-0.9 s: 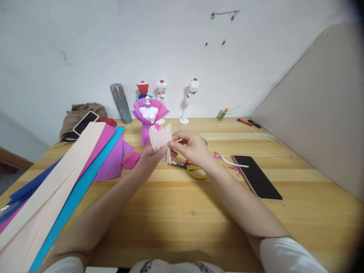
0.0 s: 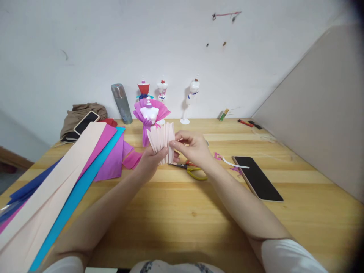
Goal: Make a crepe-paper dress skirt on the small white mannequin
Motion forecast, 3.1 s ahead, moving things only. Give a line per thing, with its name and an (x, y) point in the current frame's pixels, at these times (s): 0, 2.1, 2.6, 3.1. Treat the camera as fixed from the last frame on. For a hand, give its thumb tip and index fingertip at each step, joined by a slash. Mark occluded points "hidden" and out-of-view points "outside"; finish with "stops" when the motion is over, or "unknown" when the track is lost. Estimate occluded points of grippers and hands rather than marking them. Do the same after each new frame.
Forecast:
pleated pale pink crepe paper piece: (162, 142) (171, 148) (179, 146) (190, 137)
left hand: (171, 148)/(176, 149) (177, 157)/(174, 166) (168, 174)/(164, 169) (129, 147)/(128, 146)
right hand: (170, 143)/(173, 148) (161, 161)/(166, 163) (171, 150)/(173, 148) (182, 139)/(181, 139)

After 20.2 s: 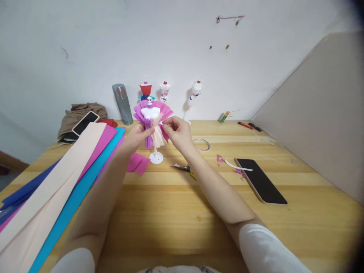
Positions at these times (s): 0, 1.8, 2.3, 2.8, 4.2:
left hand: (157, 127)/(158, 124) (159, 131)/(158, 130) (156, 129)/(157, 129) (157, 128)/(156, 132) (157, 127)/(159, 122)

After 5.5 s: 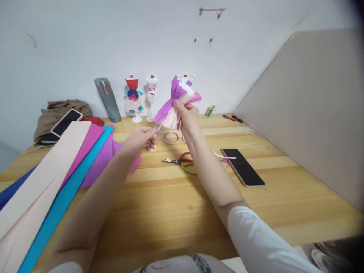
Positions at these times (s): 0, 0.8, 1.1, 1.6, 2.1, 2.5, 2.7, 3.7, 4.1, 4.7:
right hand: (173, 100)/(176, 106) (167, 104)/(172, 111) (167, 103)/(171, 110) (166, 104)/(170, 112) (167, 103)/(171, 110) stops

